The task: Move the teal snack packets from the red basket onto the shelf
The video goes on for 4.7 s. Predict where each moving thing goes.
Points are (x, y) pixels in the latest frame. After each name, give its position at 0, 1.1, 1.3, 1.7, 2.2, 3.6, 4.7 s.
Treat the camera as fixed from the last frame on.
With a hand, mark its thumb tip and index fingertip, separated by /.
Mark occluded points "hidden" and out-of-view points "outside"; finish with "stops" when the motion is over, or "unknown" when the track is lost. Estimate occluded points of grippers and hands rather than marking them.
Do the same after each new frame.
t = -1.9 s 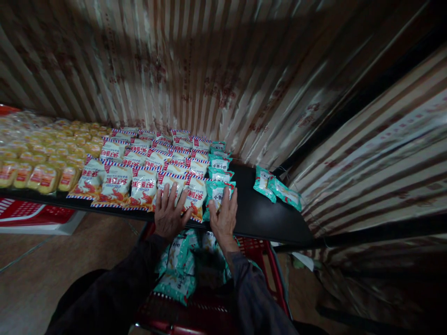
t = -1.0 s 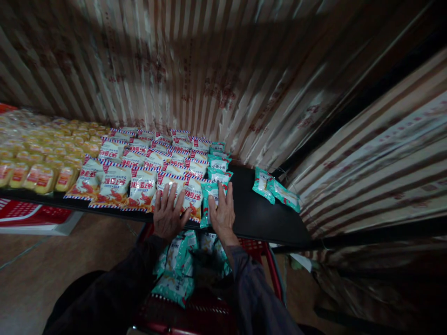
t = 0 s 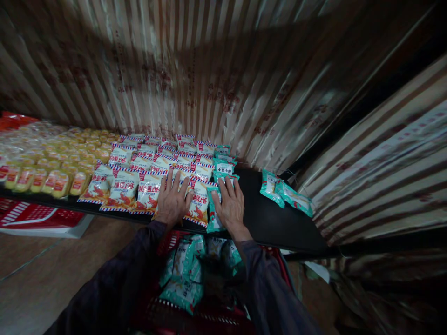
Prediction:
left hand: (192, 192)/(188, 179) (187, 198)/(184, 179) (185, 203)/(181, 184) (183, 196)/(180, 179) (185, 199)/(182, 182) (199, 210)/(196, 192) (201, 212)/(199, 194)
right hand: (213, 193)/(219, 180) (216, 195)/(221, 181) (216, 196)/(221, 183) (216, 196)/(221, 184) (216, 198)/(222, 184) (217, 204)/(226, 188) (214, 201)/(217, 186)

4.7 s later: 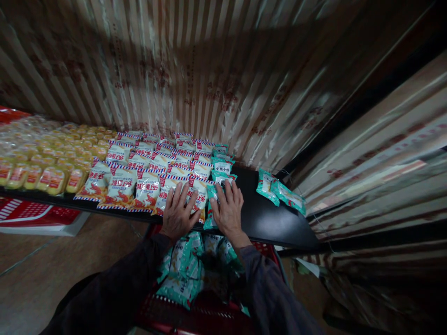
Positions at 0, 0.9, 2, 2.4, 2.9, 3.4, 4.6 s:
left hand: (199, 210)/(198, 192) (199, 212)/(196, 194) (200, 213)/(199, 195) (200, 212)/(199, 195) (199, 213)/(199, 195) (199, 213)/(199, 195) (187, 204)/(188, 187)
right hand: (212, 199)/(215, 185) (203, 187)/(207, 182) (211, 189)/(216, 177) (213, 205)/(221, 188) (217, 200)/(228, 185) (215, 203)/(225, 187) (215, 204)/(226, 190)

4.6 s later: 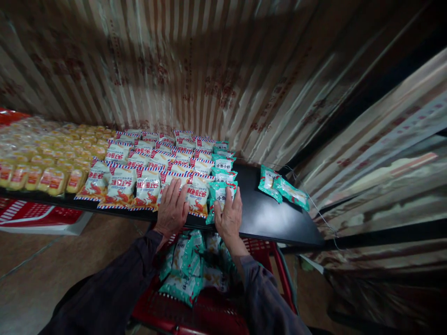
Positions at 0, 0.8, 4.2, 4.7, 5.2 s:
right hand: (216, 202)/(228, 187) (217, 206)/(235, 191) (235, 275)/(236, 264) (219, 296)/(218, 275) unknown

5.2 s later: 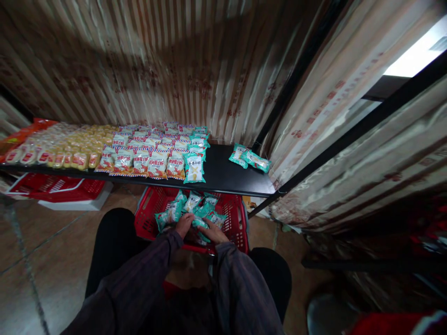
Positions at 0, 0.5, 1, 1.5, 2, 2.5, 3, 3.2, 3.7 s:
left hand: (196, 215)/(196, 217) (193, 210)/(194, 212) (195, 212)/(195, 208) (192, 213)/(194, 206) (197, 212)/(189, 201) (199, 214)/(195, 209) (193, 213)/(189, 207) (191, 214)/(189, 209) (186, 217)/(188, 216)

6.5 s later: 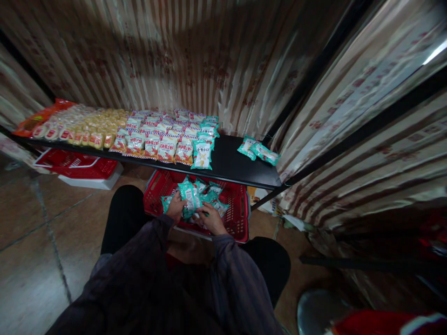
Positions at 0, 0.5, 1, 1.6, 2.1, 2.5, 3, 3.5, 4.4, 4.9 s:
teal snack packet: (190, 198) (191, 199) (194, 199) (201, 196) (205, 192) (203, 196) (201, 199) (206, 195) (214, 190) (215, 188)
right hand: (198, 213)/(195, 212) (200, 208)/(198, 203) (200, 209)/(198, 200) (199, 207)/(201, 198) unknown

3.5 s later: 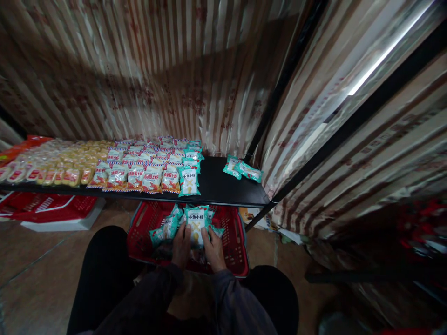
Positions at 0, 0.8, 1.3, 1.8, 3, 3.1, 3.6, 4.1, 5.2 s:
teal snack packet: (196, 225) (204, 219) (205, 216) (207, 213) (213, 199) (213, 199) (215, 193) (215, 190) (216, 181)
left hand: (191, 225)/(191, 223) (199, 211)/(201, 218) (200, 207)/(201, 217) (200, 204)/(204, 214) (206, 201)/(204, 200) (206, 201)/(204, 199) (208, 198)/(209, 193) (209, 196)/(210, 191) (214, 191)/(211, 183)
right hand: (203, 229)/(200, 230) (209, 225)/(205, 227) (211, 223)/(210, 219) (212, 216)/(210, 217) (220, 201)/(223, 200) (220, 200)/(224, 199) (221, 195)/(225, 197) (222, 191)/(224, 194) (222, 184)/(225, 182)

